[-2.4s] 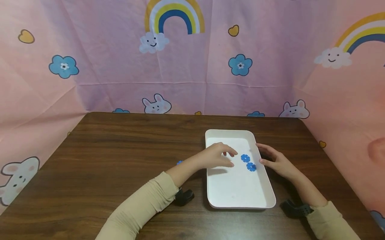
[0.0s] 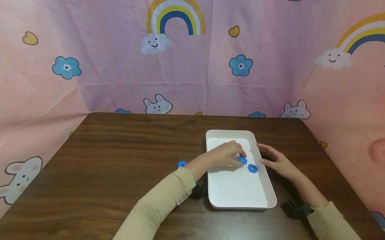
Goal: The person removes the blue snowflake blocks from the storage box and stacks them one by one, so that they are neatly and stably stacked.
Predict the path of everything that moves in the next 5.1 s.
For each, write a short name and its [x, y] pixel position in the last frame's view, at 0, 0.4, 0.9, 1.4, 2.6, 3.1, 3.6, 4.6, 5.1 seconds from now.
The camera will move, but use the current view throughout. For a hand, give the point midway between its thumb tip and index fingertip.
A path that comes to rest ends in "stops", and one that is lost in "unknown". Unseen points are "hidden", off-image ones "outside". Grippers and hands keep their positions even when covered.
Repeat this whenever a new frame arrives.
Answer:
blue snowflake block: [242, 161] [242, 159] [233, 160] [217, 160] [186, 161] [182, 164] stops
left hand: [238, 162] [237, 160] [228, 161] [212, 162] [181, 163] [177, 166] stops

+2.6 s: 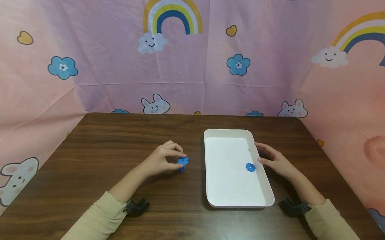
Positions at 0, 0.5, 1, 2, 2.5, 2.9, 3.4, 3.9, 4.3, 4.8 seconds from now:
left hand: [179, 163] [175, 166] [176, 166] [176, 166] [176, 165] [182, 161] [204, 163] [224, 166] [233, 166] [241, 167]

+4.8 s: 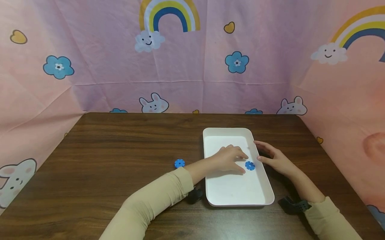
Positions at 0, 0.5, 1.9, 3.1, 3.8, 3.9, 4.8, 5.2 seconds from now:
blue snowflake block: [250, 165] [250, 165] [248, 172] [223, 167] [199, 159] [196, 159] [179, 161] [179, 163]
left hand: [240, 166] [244, 167] [242, 173] [217, 168] [193, 160] [190, 160] [173, 162] [173, 164]

